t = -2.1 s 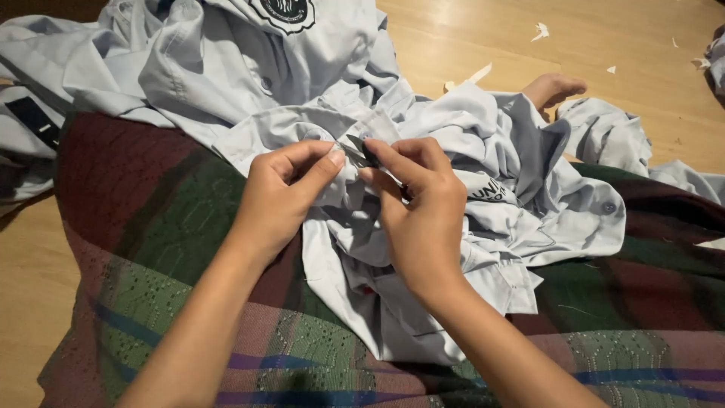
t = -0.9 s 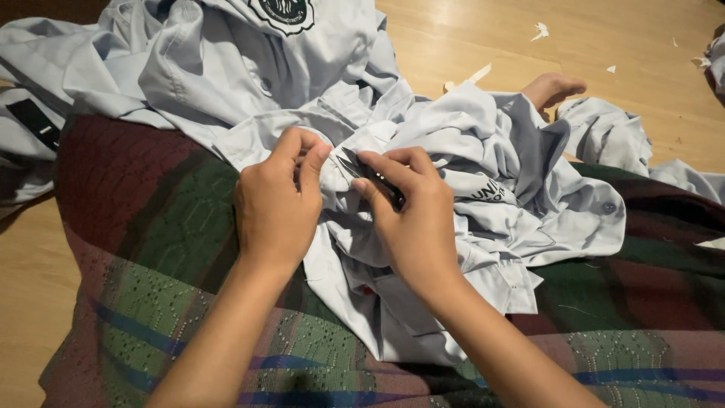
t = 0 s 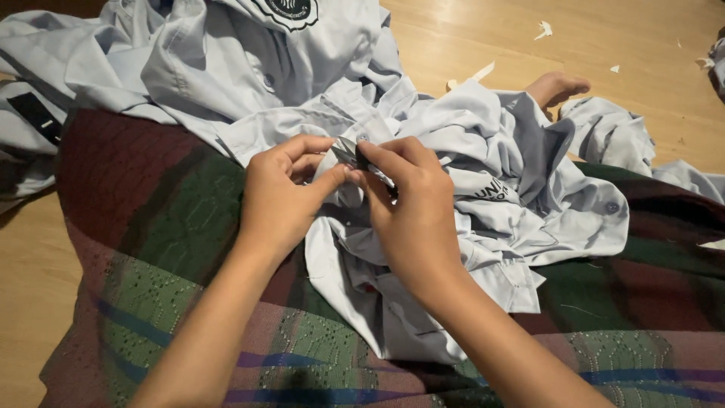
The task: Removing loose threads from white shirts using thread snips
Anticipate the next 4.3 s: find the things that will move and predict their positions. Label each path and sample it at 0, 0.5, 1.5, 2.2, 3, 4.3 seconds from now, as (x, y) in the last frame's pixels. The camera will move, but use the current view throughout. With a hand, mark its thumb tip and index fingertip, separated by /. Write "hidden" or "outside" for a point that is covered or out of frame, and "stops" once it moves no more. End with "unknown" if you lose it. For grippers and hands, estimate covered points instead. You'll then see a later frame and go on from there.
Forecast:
black thread snips: (372, 167) (365, 160) (369, 160) (356, 152) (375, 152) (329, 145)
left hand: (348, 171)/(340, 144) (342, 174)/(327, 139) (345, 162)/(335, 138) (339, 162)/(333, 134) (344, 159)/(328, 135) (306, 133)/(305, 149)
right hand: (356, 173)/(360, 147) (363, 167)/(360, 145) (361, 166)/(362, 142) (366, 161)/(357, 142) (368, 157)/(369, 133) (344, 149)/(333, 148)

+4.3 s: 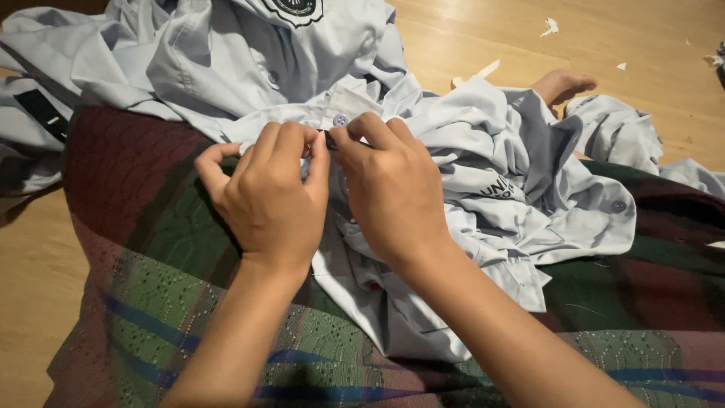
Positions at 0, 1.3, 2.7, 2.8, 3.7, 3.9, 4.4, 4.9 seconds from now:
black thread snips: (333, 142) (332, 145) (326, 149) (326, 147) (348, 149) (346, 149) (351, 143) (350, 153)
left hand: (310, 130)/(309, 145) (316, 134)/(311, 144) (305, 139)/(297, 147) (294, 137)/(290, 143) (305, 134)/(330, 159) (302, 130)/(294, 177) (305, 131)/(290, 177) (304, 130)/(286, 176)
right hand: (348, 146)/(337, 145) (349, 153)/(333, 141) (343, 152)/(331, 147) (350, 153)/(337, 150) (364, 160)/(343, 138) (369, 168)/(343, 138) (364, 151)/(347, 129) (360, 163)/(348, 140)

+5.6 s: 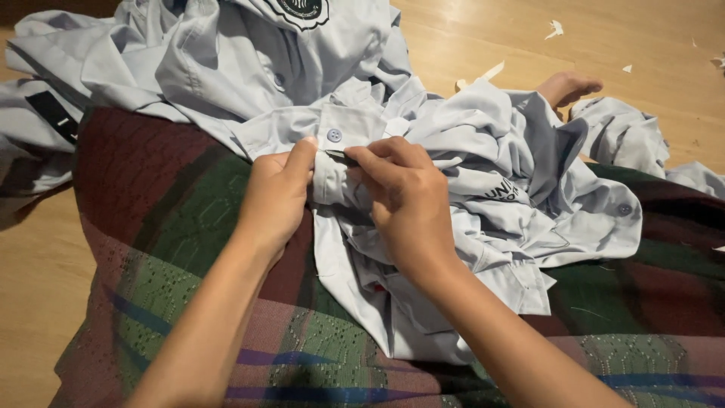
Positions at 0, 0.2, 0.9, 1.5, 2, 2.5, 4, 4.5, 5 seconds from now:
black thread snips: (348, 160) (362, 159) (381, 161) (372, 165) (365, 154) (353, 146) (426, 174) (600, 175) (642, 199)
white shirt with name tag: (470, 215) (471, 215) (472, 216) (471, 215) (471, 216) (469, 217) (482, 211) (458, 209) (474, 197)
left hand: (312, 138)/(295, 182) (313, 136)/(313, 177) (336, 146)/(335, 132) (328, 143)/(309, 140) (328, 151)/(323, 115) (329, 151)/(324, 113) (127, 129)/(204, 187) (220, 118)/(219, 93) (501, 267)/(494, 221)
right hand: (381, 185)/(349, 151) (371, 175)/(355, 148) (368, 162)/(368, 138) (360, 170)/(355, 146) (362, 166)/(357, 135) (370, 165)/(348, 134) (408, 192)/(411, 165) (542, 163)/(606, 143) (595, 183)/(653, 189)

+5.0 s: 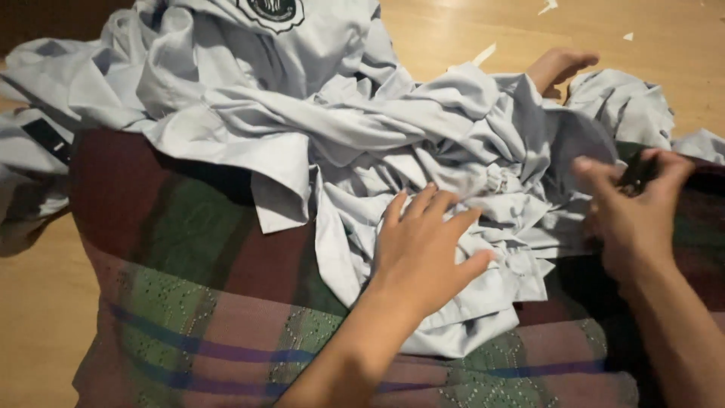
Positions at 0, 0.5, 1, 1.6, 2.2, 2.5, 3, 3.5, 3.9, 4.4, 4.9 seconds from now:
black thread snips: (634, 175) (691, 165) (563, 210) (672, 187) (619, 180) (686, 195) (631, 194) (577, 205) (532, 215) (560, 199) (515, 218)
white shirt with name tag: (459, 187) (457, 183) (469, 200) (468, 204) (474, 210) (465, 207) (465, 169) (469, 206) (462, 205) (480, 203) (454, 206)
left hand: (490, 255)/(482, 210) (484, 237)/(480, 185) (468, 210)/(457, 185) (429, 167)/(452, 142) (442, 184)/(460, 167) (386, 164)/(395, 147) (493, 212)/(505, 195) (438, 168)/(435, 175) (387, 144)/(373, 149) (493, 182)/(466, 129) (398, 169)/(420, 148)
right hand: (585, 162)/(645, 164) (654, 137)/(633, 155) (518, 221)/(528, 217) (636, 152)/(619, 177) (568, 154)/(567, 163) (630, 170)/(643, 189) (585, 171)/(592, 204) (517, 228)/(507, 194) (508, 253)/(511, 177) (576, 131)/(513, 107) (501, 139)/(458, 149)

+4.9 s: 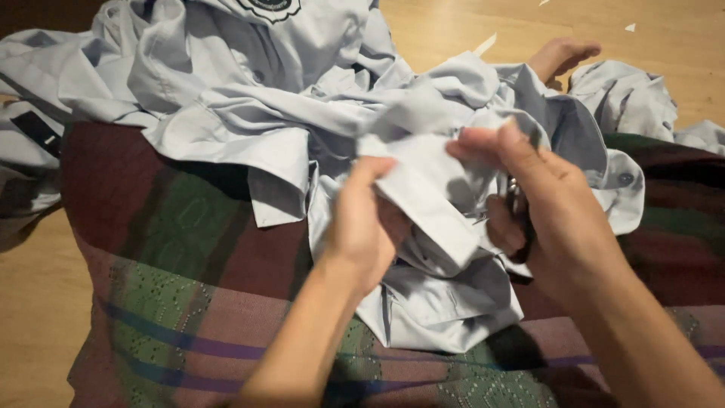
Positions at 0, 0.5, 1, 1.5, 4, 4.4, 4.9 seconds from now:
black thread snips: (517, 210) (466, 181) (433, 182) (477, 115) (430, 211) (460, 227) (624, 188)
white shirt with name tag: (453, 198) (429, 192) (411, 211) (433, 197) (452, 184) (489, 175) (444, 190)
left hand: (395, 160)/(418, 139) (287, 98)/(356, 82) (319, 118)/(335, 150) (329, 135)/(355, 142) (238, 123)/(182, 127) (467, 158)/(496, 113) (344, 147)/(349, 137)
right hand: (502, 128)/(457, 139) (399, 210)/(409, 158) (389, 184)/(389, 150) (438, 101)/(468, 140) (570, 130)/(576, 118) (438, 237)/(434, 217) (611, 223)/(619, 221)

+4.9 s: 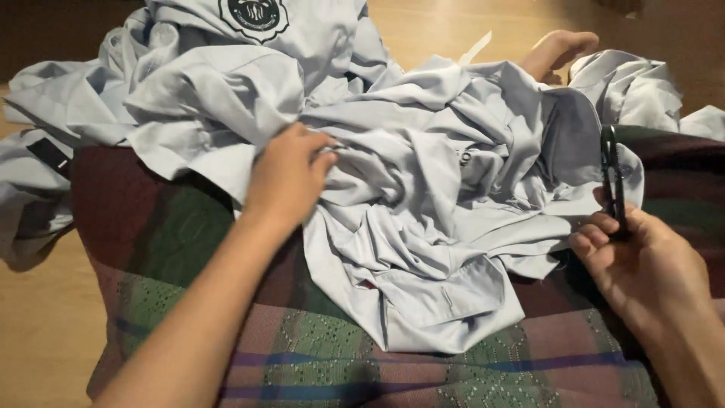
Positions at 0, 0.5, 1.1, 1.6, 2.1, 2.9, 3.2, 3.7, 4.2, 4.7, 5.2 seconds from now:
black thread snips: (613, 181) (519, 171) (539, 161) (561, 149) (626, 150) (657, 154) (631, 127) (646, 125) (640, 129) (561, 166) (576, 132)
white shirt with name tag: (436, 193) (468, 202) (428, 191) (443, 197) (443, 194) (427, 190) (402, 185) (398, 204) (466, 214) (424, 213) (425, 209)
left hand: (335, 157)/(340, 147) (464, 191)/(465, 140) (316, 106)/(309, 123) (416, 122)/(437, 93) (436, 157)/(429, 141) (502, 277)/(478, 288) (564, 206)/(534, 205) (541, 136)/(527, 119) (442, 81)/(457, 120) (427, 147)/(436, 150) (423, 171)/(438, 165)
right hand: (607, 216)/(615, 214) (485, 212)/(515, 193) (713, 179)/(695, 190) (488, 165)/(545, 152) (558, 163)/(585, 178) (576, 144)/(611, 163) (563, 128)/(592, 146) (545, 151)/(590, 166) (537, 150)/(585, 168) (505, 169)/(496, 194) (529, 136)/(518, 137)

